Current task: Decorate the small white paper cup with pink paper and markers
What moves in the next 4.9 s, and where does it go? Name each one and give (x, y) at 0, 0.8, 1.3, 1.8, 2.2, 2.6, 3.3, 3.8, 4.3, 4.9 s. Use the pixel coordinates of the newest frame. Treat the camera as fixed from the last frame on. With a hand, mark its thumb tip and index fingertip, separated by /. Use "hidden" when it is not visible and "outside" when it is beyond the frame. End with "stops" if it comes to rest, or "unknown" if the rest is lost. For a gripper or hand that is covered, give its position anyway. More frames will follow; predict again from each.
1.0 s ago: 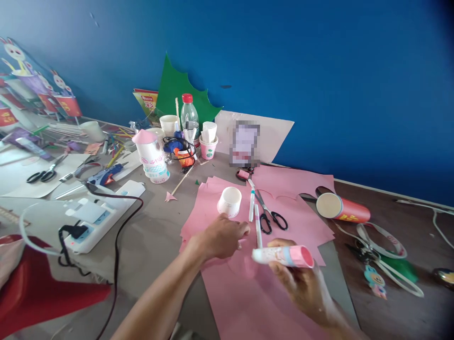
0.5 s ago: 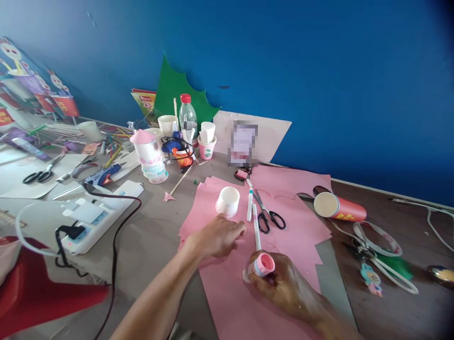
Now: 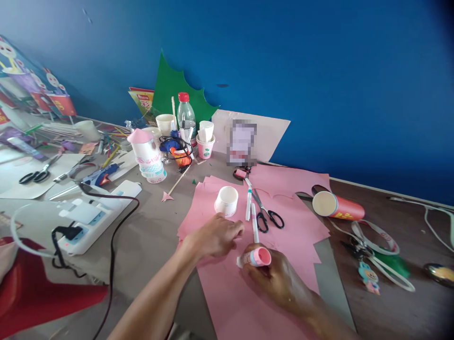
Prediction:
pink and white glue stick: (255, 258) (257, 264) (257, 258) (258, 257) (279, 250) (261, 256) (262, 262) (262, 266) (284, 233) (300, 207)
left hand: (232, 243)/(236, 240) (230, 253)/(244, 254) (230, 249)/(245, 252) (230, 250)/(243, 253) (228, 249)/(246, 253) (231, 251)/(244, 254) (231, 251)/(246, 255) (234, 252)/(247, 253) (239, 237)/(244, 243) (233, 240)/(234, 239)
right hand: (247, 261)/(249, 272) (248, 267)/(251, 282) (249, 260)/(251, 273) (250, 258)/(252, 274) (270, 252)/(263, 257) (251, 259)/(252, 267) unknown

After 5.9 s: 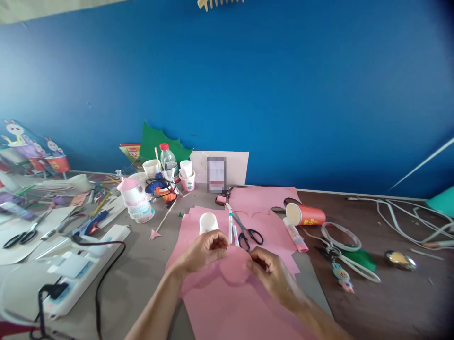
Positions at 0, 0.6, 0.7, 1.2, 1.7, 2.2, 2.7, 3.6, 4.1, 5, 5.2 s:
round pink paper cutout: (236, 264) (245, 245) (244, 244) (244, 249) (242, 246) (239, 249) (240, 253) (244, 253) (241, 258) (240, 255) (231, 241)
left hand: (229, 253)/(225, 249) (240, 256)/(233, 250) (240, 252)/(233, 255) (246, 250)/(245, 256) (247, 249)/(240, 253) (250, 251)/(240, 254) (250, 259)/(240, 260) (243, 262)/(238, 264) (226, 246)/(235, 252) (192, 215)/(198, 214) (192, 215)/(204, 215)

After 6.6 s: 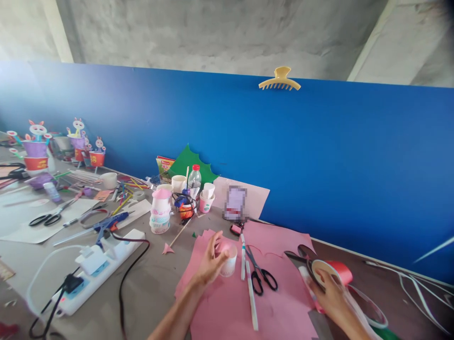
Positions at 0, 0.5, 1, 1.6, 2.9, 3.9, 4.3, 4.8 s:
pink and white glue stick: (309, 284) (311, 271) (277, 260) (246, 234) (242, 232) (245, 235) (240, 235) (235, 236)
small white paper cup: (228, 262) (228, 255) (229, 254) (230, 253) (231, 255) stops
left hand: (228, 248)/(221, 232) (230, 268)/(227, 238) unknown
right hand: (308, 276)/(311, 271) (313, 274)/(309, 260) (306, 261)/(274, 248) (236, 231)/(236, 239) (237, 236)/(239, 245) (243, 239)/(248, 248) (231, 235)/(234, 244) (226, 237)/(232, 250)

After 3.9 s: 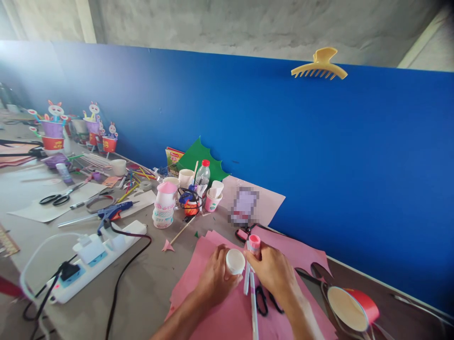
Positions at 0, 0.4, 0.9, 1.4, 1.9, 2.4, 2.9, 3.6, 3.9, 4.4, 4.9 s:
pink and white glue stick: (253, 246) (249, 246) (243, 246) (243, 250) (248, 249) (246, 257) (242, 245) (244, 248) (239, 244) (250, 244) (247, 249)
right hand: (250, 248)/(255, 260) (238, 243)/(240, 254) (232, 244)/(237, 259) (236, 252)/(244, 266) (240, 248)/(240, 252) (245, 262)/(253, 273) (233, 245)/(234, 251) (234, 251)/(239, 265) (233, 246)/(232, 249) (242, 242)/(245, 251) (239, 250)/(245, 266)

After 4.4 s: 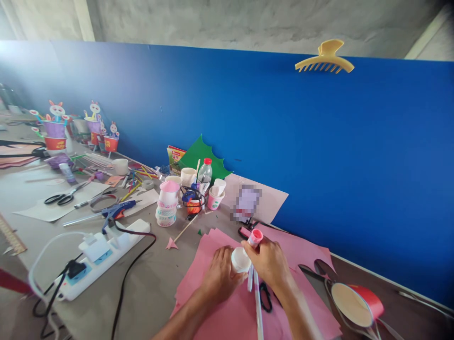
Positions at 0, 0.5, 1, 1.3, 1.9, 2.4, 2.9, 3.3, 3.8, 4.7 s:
pink and white glue stick: (253, 241) (251, 247) (249, 243) (249, 247) (286, 235) (296, 274) (289, 270) (291, 270) (292, 275) (298, 281)
round pink paper cutout: hidden hidden hidden hidden hidden hidden hidden (222, 238) (223, 233) (238, 245)
small white paper cup: (240, 262) (241, 262) (241, 261) (241, 263) (243, 265) (244, 265) (237, 272) stops
left hand: (238, 272)/(238, 257) (240, 274)/(239, 259) (240, 274)/(237, 255) (242, 275)/(239, 255) (246, 279)/(240, 254) (224, 269)/(234, 243) (222, 252)/(227, 249) (214, 237)/(215, 240) (213, 233)/(211, 236) (228, 242)/(223, 246)
right hand: (245, 240)/(249, 248) (242, 247)/(248, 263) (241, 242)/(244, 253) (242, 251)/(249, 265) (280, 230)/(272, 223) (286, 271)/(284, 257) (274, 278)/(280, 260) (284, 280)/(278, 264) (281, 283)/(281, 270) (274, 264)/(256, 236)

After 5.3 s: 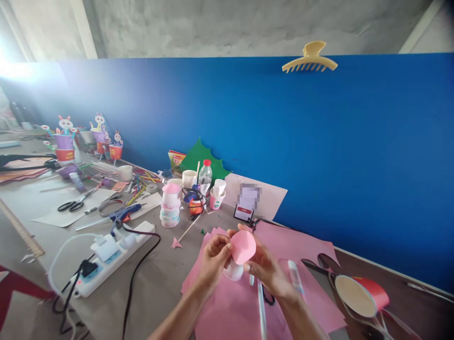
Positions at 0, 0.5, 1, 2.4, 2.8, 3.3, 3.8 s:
round pink paper cutout: (243, 246) (260, 230) (253, 244) (236, 256) (239, 257) (235, 259) (238, 257)
small white paper cup: (233, 269) (233, 269) (235, 259) (235, 268) (239, 274) stops
left hand: (234, 242)/(231, 247) (224, 237)/(224, 230) (235, 282)/(234, 245) (239, 274)/(243, 264) (236, 277)/(240, 258) (239, 277)/(245, 256) (237, 276)/(242, 263)
right hand: (246, 264)/(238, 225) (256, 238)/(253, 219) (250, 253)/(245, 233) (234, 254)/(230, 235) (242, 243)/(232, 237) (235, 249)/(225, 242) (238, 249)/(233, 232)

